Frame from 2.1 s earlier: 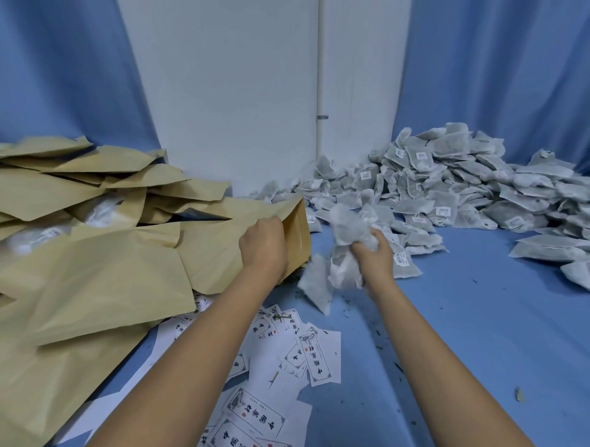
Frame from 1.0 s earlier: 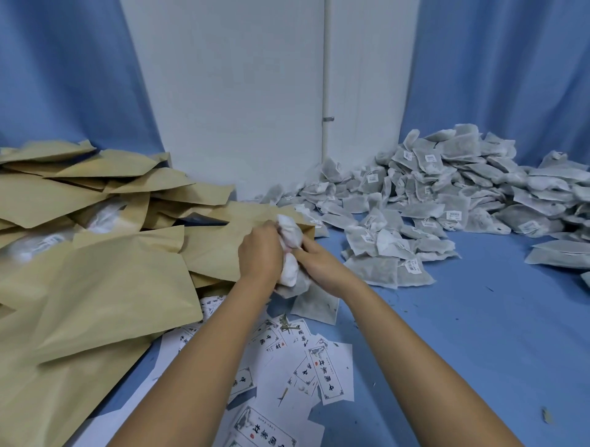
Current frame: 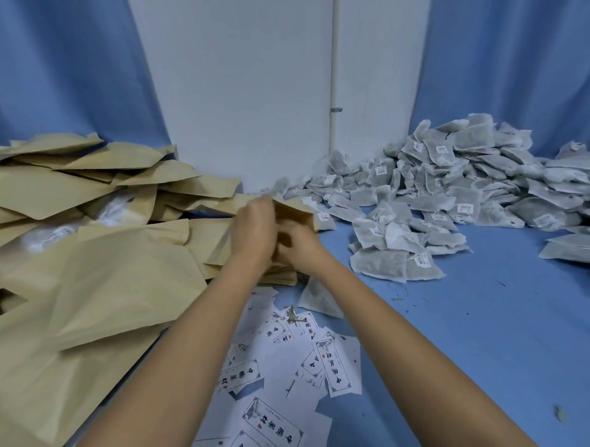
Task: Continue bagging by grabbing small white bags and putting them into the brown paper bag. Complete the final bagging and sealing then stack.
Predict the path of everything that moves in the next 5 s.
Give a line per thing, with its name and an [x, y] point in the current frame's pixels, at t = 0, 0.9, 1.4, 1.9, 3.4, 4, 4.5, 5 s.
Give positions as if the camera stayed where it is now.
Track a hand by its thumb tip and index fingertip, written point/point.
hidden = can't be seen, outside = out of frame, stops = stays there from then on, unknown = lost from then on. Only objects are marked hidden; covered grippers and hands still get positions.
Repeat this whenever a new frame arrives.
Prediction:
brown paper pouch with window: [242, 238] [258, 236] [255, 234] [240, 238] [245, 245] [249, 240] [257, 239] [270, 238]
bunch of small white sachets: [378, 258] [375, 252] [347, 220] [304, 225] hidden hidden hidden hidden
printed white paper label: [276, 330] [276, 330] [276, 330] [276, 330] [275, 312] [273, 272] [271, 240] hidden
left hand: [260, 217]/[267, 211] [269, 216]/[275, 210] [274, 218]/[278, 214] [269, 213]/[272, 214] [252, 213]/[258, 210] [263, 211]/[273, 209] [249, 202]/[256, 201] [273, 270]/[260, 239]
right hand: [282, 239]/[273, 239] [359, 266]/[384, 246] [341, 233]/[355, 217] [292, 247]/[284, 239] [283, 317]/[299, 315] [274, 239]/[277, 242] [306, 216]/[281, 239] [307, 251]/[304, 246]

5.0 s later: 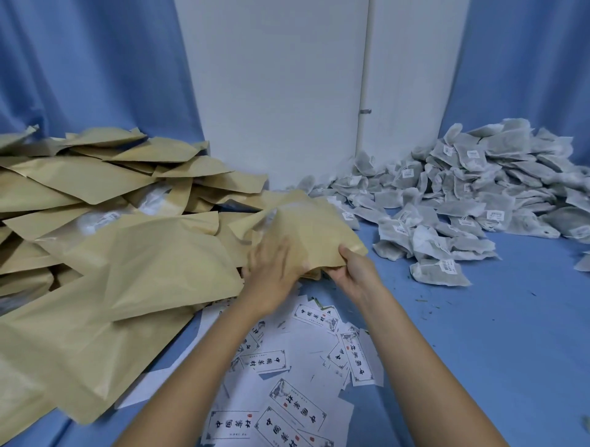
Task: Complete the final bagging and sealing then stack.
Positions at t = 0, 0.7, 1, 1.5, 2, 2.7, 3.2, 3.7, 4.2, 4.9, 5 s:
brown paper pouch with window: [300, 232] [303, 238] [305, 233] [308, 234] [314, 230] [320, 221] [327, 207] [314, 218] [308, 238] [267, 182] [267, 182]
brown paper pouch with window: [230, 230] [230, 230] [230, 230] [230, 230] [230, 230] [230, 230] [230, 230] [230, 230] [230, 230] [276, 222] [281, 222]
left hand: [302, 263]/[290, 233] [294, 287]/[285, 275] [296, 285]/[285, 273] [298, 283]/[289, 273] [306, 284]/[296, 273] [291, 270]/[305, 268] [298, 273]/[311, 267] [280, 272]/[288, 268] [267, 275]/[278, 271] [292, 244]/[288, 249] [296, 250]/[299, 247]
right hand: [334, 247]/[330, 243] [357, 276]/[361, 281] [352, 276]/[356, 279] [337, 278]/[340, 280] [331, 280]/[333, 286] [310, 289]/[311, 295] [299, 293]/[305, 299] [342, 270]/[343, 271] [364, 263]/[356, 267] [336, 222]/[341, 222] [344, 225]/[346, 231]

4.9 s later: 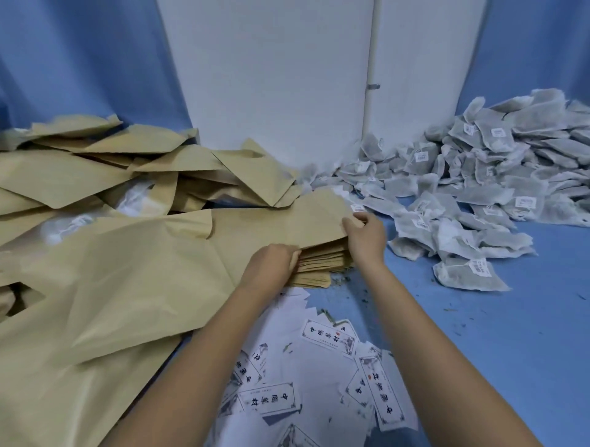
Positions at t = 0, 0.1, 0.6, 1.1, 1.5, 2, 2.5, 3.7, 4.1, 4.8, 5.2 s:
brown paper pouch with window: [277, 230] [284, 233] [342, 292] [350, 290] [365, 278] [359, 268] [350, 260] [350, 241] [332, 241] [340, 236] [344, 243]
bunch of small white sachets: [439, 230] [439, 230] [439, 230] [439, 230] [439, 230] [439, 230] [439, 230] [439, 230] [439, 230] [430, 202] [366, 213]
left hand: [296, 247]/[291, 252] [301, 255]/[304, 250] [368, 249]/[359, 273] [368, 262]/[361, 279] [383, 270]/[367, 269] [346, 247]/[350, 264] [342, 251]/[342, 270] [370, 255]/[379, 243] [293, 211]/[306, 204] [320, 217]/[328, 197] [322, 216]/[336, 221]
right hand: [347, 219]/[351, 218] [357, 222]/[359, 229] [368, 290]/[371, 286] [367, 255]/[366, 257] [378, 268]/[387, 274] [362, 253]/[381, 262] [350, 254]/[368, 264] [401, 252]/[360, 260] [323, 231]/[309, 230] [444, 208]/[447, 201] [374, 232]/[378, 221]

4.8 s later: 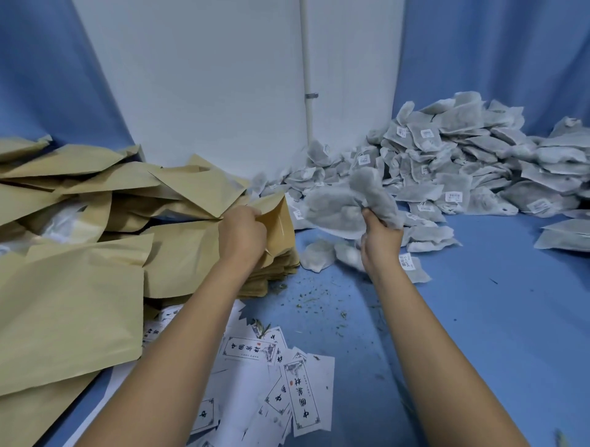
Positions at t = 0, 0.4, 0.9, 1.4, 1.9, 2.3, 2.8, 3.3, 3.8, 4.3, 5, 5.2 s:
brown paper pouch with window: [221, 249] [206, 255] [209, 253] [214, 251] [212, 250] [203, 255] [202, 255] [204, 255] [200, 251] [206, 250] stops
bunch of small white sachets: [353, 205] [281, 221] hidden hidden hidden hidden hidden hidden hidden hidden hidden hidden
bunch of small white sachets: [346, 254] [346, 254] [346, 254] [337, 244] [312, 250] [276, 233] hidden hidden hidden hidden hidden hidden
printed white paper label: [249, 348] [249, 348] [249, 348] [249, 348] [249, 348] [249, 348] [249, 348] [246, 334] [248, 297] [250, 259] [240, 258] [248, 258]
left hand: [241, 228]/[253, 207] [241, 227]/[251, 232] [240, 227]/[249, 207] [237, 225]/[246, 206] [236, 226]/[247, 206] [238, 227]/[252, 204] [223, 232]/[247, 209] [206, 233]/[234, 206] [222, 231]/[255, 210] [219, 220]/[242, 205] [228, 228]/[246, 212] [228, 221]/[245, 206]
right hand: [363, 210]/[367, 202] [293, 239]/[292, 228] [266, 232]/[263, 214] [350, 226]/[350, 216] [305, 264]/[305, 249] [285, 230]/[286, 234] [244, 239]/[230, 224] [251, 346]/[256, 335] [246, 240]/[243, 234] [275, 257]/[260, 261] [244, 246]/[243, 259] [293, 221]/[284, 235]

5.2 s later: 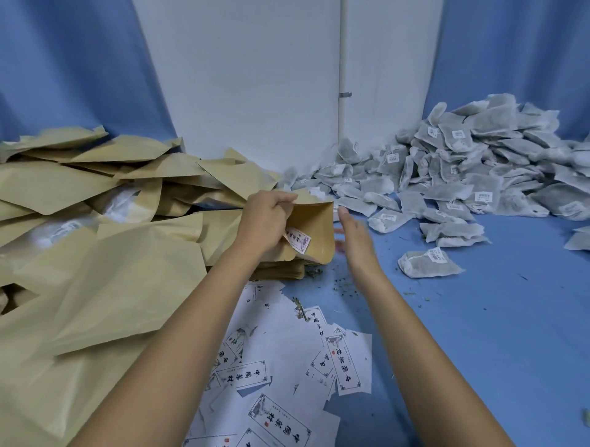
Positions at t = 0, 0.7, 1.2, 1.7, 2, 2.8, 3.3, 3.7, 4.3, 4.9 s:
brown paper pouch with window: [260, 234] [303, 231] [294, 239] [293, 239] [290, 240] [288, 240] [285, 243] [285, 245] [278, 245] [281, 243]
left hand: [281, 206]/[295, 193] [295, 264]/[263, 255] [283, 282]/[281, 272] [284, 283]/[282, 276] [282, 282]/[281, 277] [284, 282]/[283, 281] [279, 277]/[282, 280] [280, 280]/[280, 279] [278, 277]/[279, 274] [278, 273]/[286, 273]
right hand: [340, 208]/[329, 221] [343, 250]/[341, 244] [349, 254]/[351, 258] [348, 258]/[355, 263] [342, 259]/[350, 265] [322, 265]/[331, 270] [316, 271]/[317, 272] [313, 274]/[315, 273] [296, 283]/[305, 290] [279, 301]/[301, 314]

